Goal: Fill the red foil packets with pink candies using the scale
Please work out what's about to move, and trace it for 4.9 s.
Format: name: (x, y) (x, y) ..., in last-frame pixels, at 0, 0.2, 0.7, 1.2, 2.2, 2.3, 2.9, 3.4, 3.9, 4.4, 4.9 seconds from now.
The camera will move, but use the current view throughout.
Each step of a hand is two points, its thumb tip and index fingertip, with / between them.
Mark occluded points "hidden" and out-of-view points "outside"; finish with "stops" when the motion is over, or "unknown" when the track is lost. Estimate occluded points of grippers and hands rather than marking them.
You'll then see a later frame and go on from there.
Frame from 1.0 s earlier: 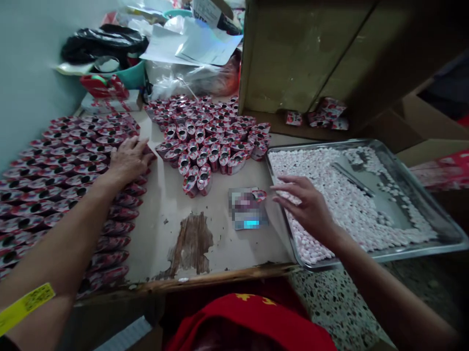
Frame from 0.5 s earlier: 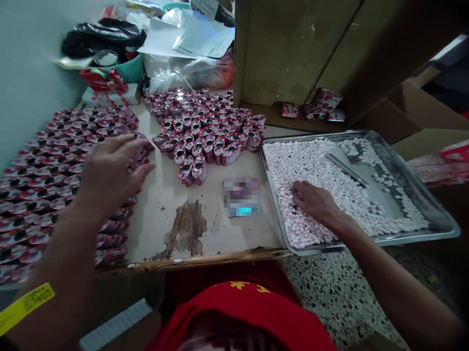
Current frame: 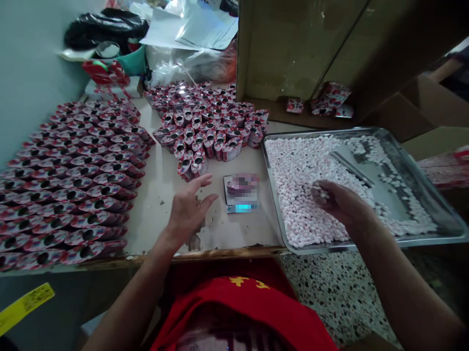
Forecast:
red foil packet: (243, 184) (242, 183) (286, 166) (258, 175) (238, 188) (238, 188) (243, 185) stops
handful of pink candies: hidden (311, 188) (297, 192) (297, 189) (317, 186) (317, 186) (300, 183) (251, 179) (254, 179) (296, 181) (267, 177)
left hand: (216, 194)/(212, 177) (234, 195)/(227, 177) (292, 186)/(305, 188) (263, 181)/(258, 169) (205, 185)/(203, 179) (206, 184)/(204, 179) (251, 183)/(252, 179) (236, 183)/(236, 180) (213, 185)/(213, 182) (217, 187)/(214, 177) (223, 195)/(219, 180)

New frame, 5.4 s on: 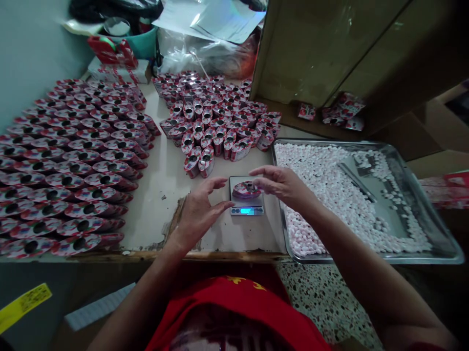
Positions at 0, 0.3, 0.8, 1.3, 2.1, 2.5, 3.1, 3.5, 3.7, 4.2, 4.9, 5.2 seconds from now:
red foil packet: (247, 190) (253, 190) (136, 78) (138, 92) (141, 114) (141, 114) hidden hidden hidden hidden hidden hidden
red foil packet: (206, 163) (206, 163) (206, 163) (206, 163) (243, 187) stops
left hand: (232, 201)/(227, 181) (255, 198)/(254, 181) (141, 89)/(139, 71) unknown
right hand: (252, 180)/(251, 177) (306, 162)/(300, 164) (253, 172)/(249, 167) (217, 159)/(211, 162) (252, 188)/(250, 193) (281, 197)/(281, 190) (298, 208)/(296, 202) (297, 210)/(291, 199) (304, 203)/(299, 199) (294, 184)/(287, 180) (251, 179)/(248, 181) (293, 181)/(288, 179)

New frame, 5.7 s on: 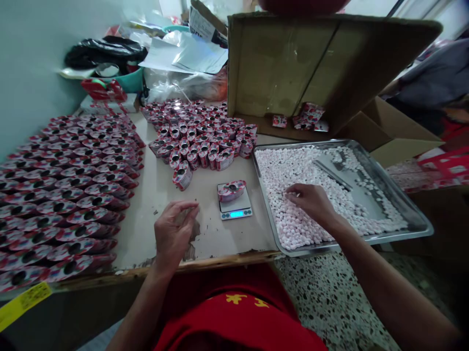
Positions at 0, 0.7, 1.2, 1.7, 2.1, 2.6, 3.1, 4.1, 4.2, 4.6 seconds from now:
red foil packet: (232, 191) (232, 191) (230, 192) (233, 192) (233, 192) (231, 192) (268, 175) (184, 143) (151, 122) (127, 125)
left hand: (197, 208)/(198, 206) (210, 211)/(205, 198) (207, 211)/(206, 197) (205, 206)/(203, 195) (214, 207)/(210, 194) (230, 199)/(226, 185) (259, 178)/(270, 169) (189, 144)/(177, 132) (160, 128)/(148, 112) (137, 121)/(134, 121)
right hand: (288, 196)/(286, 196) (245, 188)/(247, 184) (228, 192)/(229, 187) (279, 200)/(277, 193) (280, 198)/(278, 195) (277, 186)/(276, 185) (283, 189)/(273, 181) unknown

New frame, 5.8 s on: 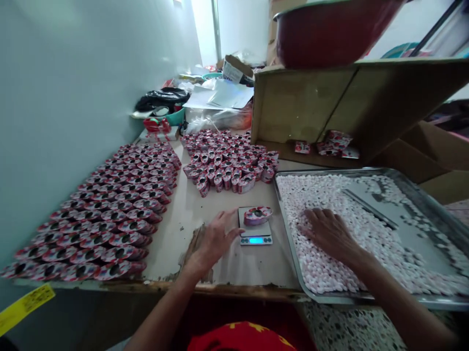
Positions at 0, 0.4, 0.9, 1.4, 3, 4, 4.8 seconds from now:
red foil packet: (257, 215) (257, 215) (257, 215) (245, 206) hidden hidden hidden
red foil packet: (203, 185) (203, 185) (203, 185) (203, 185) (254, 214) stops
handful of pink candies: hidden hidden hidden hidden hidden (321, 218) (253, 206)
left hand: (238, 227)/(238, 210) (212, 223)/(210, 212) (240, 222)/(235, 204) (247, 207)/(249, 201) (174, 159)/(175, 152) (242, 226)/(237, 204) (234, 224)/(233, 213)
right hand: (302, 225)/(304, 217) (316, 212)/(319, 215) (299, 214)/(305, 217) (285, 205)/(284, 204) (266, 215)/(270, 215) (314, 220)/(315, 219) (247, 207)/(250, 211)

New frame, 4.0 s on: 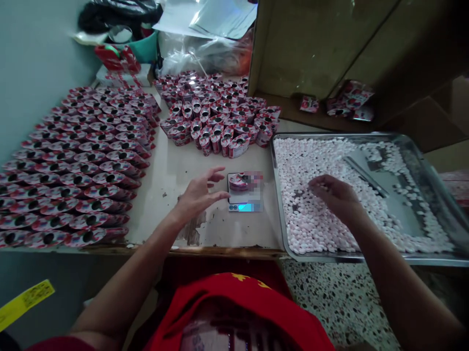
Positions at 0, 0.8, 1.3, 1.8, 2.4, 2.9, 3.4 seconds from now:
handful of pink candies: (317, 186) (244, 172) (244, 171) (350, 194) (282, 187) (249, 176) (331, 180)
left hand: (230, 194)/(225, 169) (221, 192)/(221, 179) (220, 191)/(220, 177) (216, 190)/(216, 181) (221, 217)/(223, 213) (216, 202)/(218, 193) (221, 190)/(219, 179)
right hand: (309, 188)/(310, 187) (236, 172)/(239, 178) (228, 181)/(241, 175) (340, 180)/(347, 183) (275, 178)/(272, 177) (242, 176)/(241, 171) (329, 171)/(327, 174)

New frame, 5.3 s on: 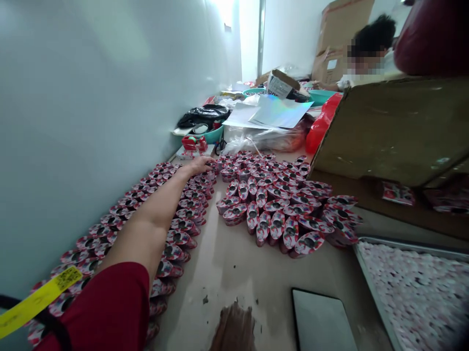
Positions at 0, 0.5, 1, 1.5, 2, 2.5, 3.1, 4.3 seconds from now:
red foil packet: hidden (222, 162) (225, 146) (336, 337) (333, 336) (333, 336) (333, 336) (325, 334)
left hand: (212, 171)/(215, 166) (220, 165)/(222, 163) (226, 147)/(219, 148) (335, 345)/(337, 343) (237, 334)/(236, 319) outside/(281, 303) outside/(299, 315) (291, 345)/(287, 312)

